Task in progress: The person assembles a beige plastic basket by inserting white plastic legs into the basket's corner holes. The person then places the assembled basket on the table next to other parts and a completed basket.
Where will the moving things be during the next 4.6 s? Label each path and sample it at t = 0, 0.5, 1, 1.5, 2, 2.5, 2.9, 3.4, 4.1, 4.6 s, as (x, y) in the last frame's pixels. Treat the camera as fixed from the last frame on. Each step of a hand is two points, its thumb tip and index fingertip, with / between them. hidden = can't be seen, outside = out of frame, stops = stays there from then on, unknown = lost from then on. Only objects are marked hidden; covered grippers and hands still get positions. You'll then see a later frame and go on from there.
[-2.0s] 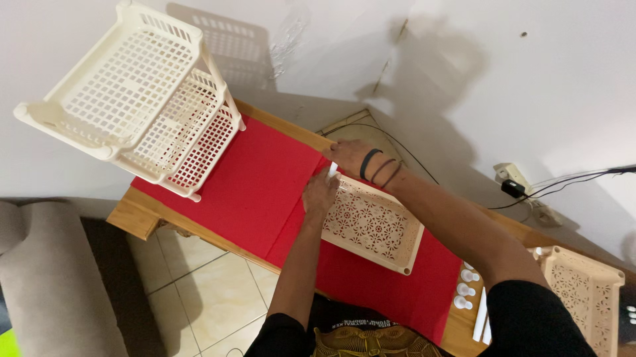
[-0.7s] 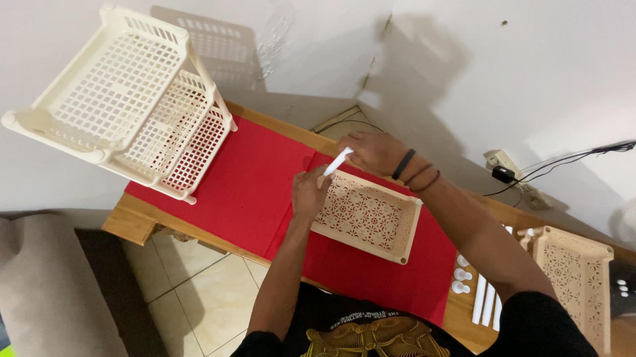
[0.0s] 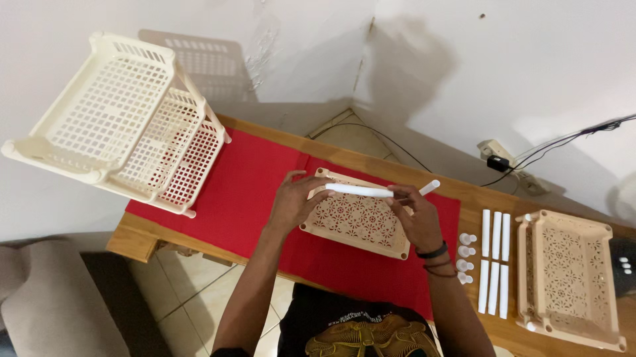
white plastic leg tube: (360, 190) (370, 202) (371, 205) (370, 204) (370, 204) (369, 204) (378, 208) (389, 204) (394, 202) (397, 205)
left hand: (332, 194)/(330, 181) (334, 186)/(336, 196) (338, 199)/(340, 195) (336, 200)/(338, 196) (337, 202)/(341, 191) (343, 199)/(346, 187) (371, 219)/(373, 207) (387, 242)/(388, 232) (380, 241)/(375, 221) (387, 245)/(385, 230)
right hand: (388, 201)/(391, 189) (403, 213)/(404, 203) (405, 215)/(403, 209) (406, 213)/(405, 203) (403, 221)/(402, 211) (394, 225)/(398, 214) (394, 209)/(388, 200) (399, 179)/(393, 168) (413, 173)/(410, 168) (412, 176)/(410, 170)

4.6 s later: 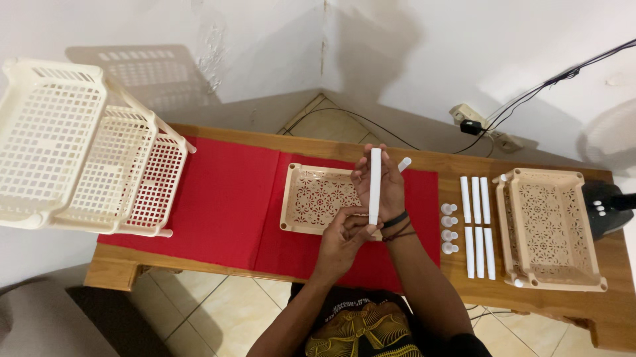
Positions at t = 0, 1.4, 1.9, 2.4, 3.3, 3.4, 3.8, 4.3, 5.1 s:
white plastic leg tube: (375, 185) (380, 178) (376, 179) (376, 183) (363, 168) (362, 170) (364, 172) (366, 175) (377, 187)
left hand: (371, 227)/(368, 212) (369, 213)/(379, 212) (366, 216)/(371, 212) (369, 218)/(371, 216) (328, 173)/(333, 166) (328, 169)/(332, 161) (340, 162)/(340, 152) (363, 159)/(361, 150) (388, 203)/(387, 187)
right hand: (385, 154)/(382, 148) (396, 145)/(385, 141) (384, 144)/(375, 140) (387, 147)/(376, 144) (398, 170)/(394, 158) (396, 177)/(394, 164) (395, 191)/(390, 178) (379, 200)/(372, 190) (385, 182)/(366, 174)

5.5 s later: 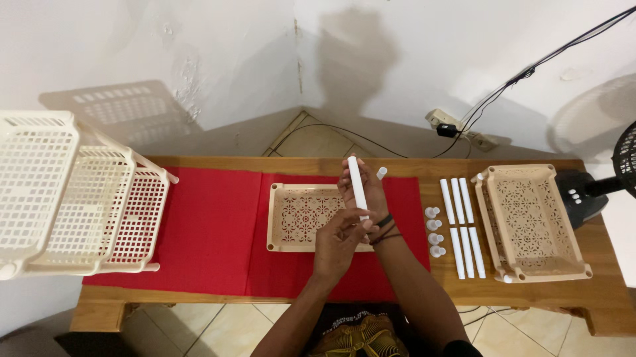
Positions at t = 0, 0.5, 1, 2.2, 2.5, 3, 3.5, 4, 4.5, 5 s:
white plastic leg tube: (358, 187) (356, 189) (355, 187) (347, 190) (355, 193) (356, 195) (353, 196) (355, 201) stops
left hand: (367, 224)/(368, 215) (361, 228)/(364, 222) (342, 225)/(338, 209) (324, 184)/(326, 172) (355, 196)/(356, 182) (369, 217)/(368, 201) (367, 224)/(367, 208) (365, 169)/(361, 169) (361, 168)/(351, 176) (361, 168)/(355, 178)
right hand: (362, 161)/(353, 160) (361, 157)/(351, 150) (376, 158)/(365, 149) (379, 205)/(370, 196) (368, 202)/(356, 198) (359, 183)/(343, 183) (357, 180)/(342, 175) (348, 228)/(343, 227) (351, 231)/(338, 230) (349, 230)/(337, 228)

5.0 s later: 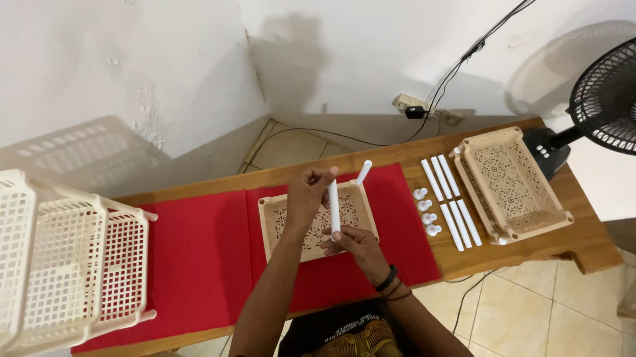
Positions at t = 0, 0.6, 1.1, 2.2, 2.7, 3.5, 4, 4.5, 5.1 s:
white plastic leg tube: (334, 206) (346, 215) (351, 215) (438, 189) (428, 191) (415, 191) stops
left hand: (335, 170)/(332, 181) (353, 218)/(351, 206) (361, 242)/(366, 233) (448, 192)/(437, 191) (439, 186)/(423, 183) (421, 183)/(405, 175) stops
right hand: (337, 232)/(326, 233) (353, 219)/(328, 215) (345, 187)/(331, 179) (437, 163)/(426, 160) (428, 170)/(421, 166) (407, 168)/(410, 167) stops

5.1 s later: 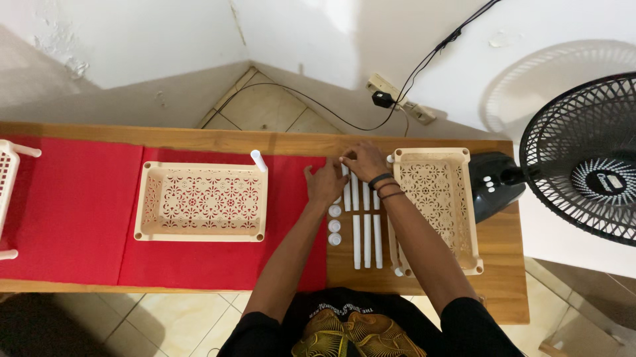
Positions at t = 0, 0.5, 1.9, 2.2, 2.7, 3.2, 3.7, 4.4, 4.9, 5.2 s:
white plastic leg tube: (259, 161) (259, 161) (259, 161) (259, 161) (259, 161) (283, 155) (273, 156) (262, 159) (271, 157) (268, 157)
left hand: (348, 178)/(337, 166) (345, 167)/(336, 162) (270, 162)/(246, 129) (276, 177)/(248, 143) (283, 185)/(263, 158) (282, 180)/(265, 157) (283, 177)/(268, 157) (278, 181)/(271, 162) (282, 175)/(269, 157) (282, 173)/(263, 151)
right hand: (341, 160)/(347, 158) (347, 159)/(352, 150) (276, 161)/(284, 130) (270, 164)/(278, 134) (256, 161)/(272, 141) (281, 138)/(282, 154) (274, 139)/(287, 156) (270, 146)/(268, 151) (267, 133)/(286, 152) (275, 132)/(277, 151)

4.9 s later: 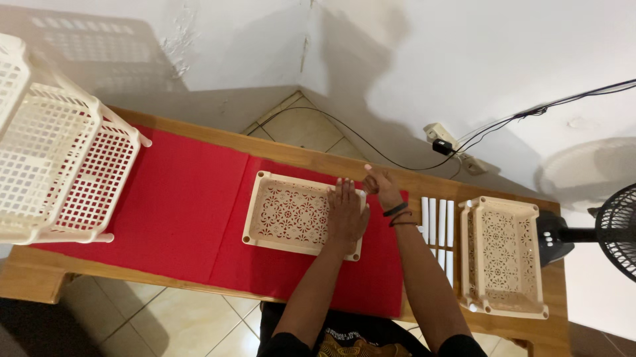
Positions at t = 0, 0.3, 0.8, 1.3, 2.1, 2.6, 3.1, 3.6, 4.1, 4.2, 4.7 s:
white plastic leg tube: (371, 188) (371, 188) (377, 188) (375, 186) (374, 188) (379, 186) (381, 186) (360, 186) (351, 183) stops
left hand: (367, 205)/(352, 185) (369, 203)/(352, 180) (363, 211)/(352, 185) (367, 204)/(350, 180) (368, 204)/(354, 184) (373, 203)/(349, 177) (345, 184)/(348, 179) (327, 180)/(330, 175) (319, 179)/(320, 172) (319, 177)/(320, 171) (319, 183)/(319, 178)
right hand: (368, 165)/(381, 185) (380, 166)/(375, 183) (375, 168)/(371, 188) (361, 184)/(377, 179) (379, 186)/(378, 184) (388, 191)/(390, 179) (394, 193)/(394, 183) (376, 194)/(379, 180) (383, 196)/(383, 185) stops

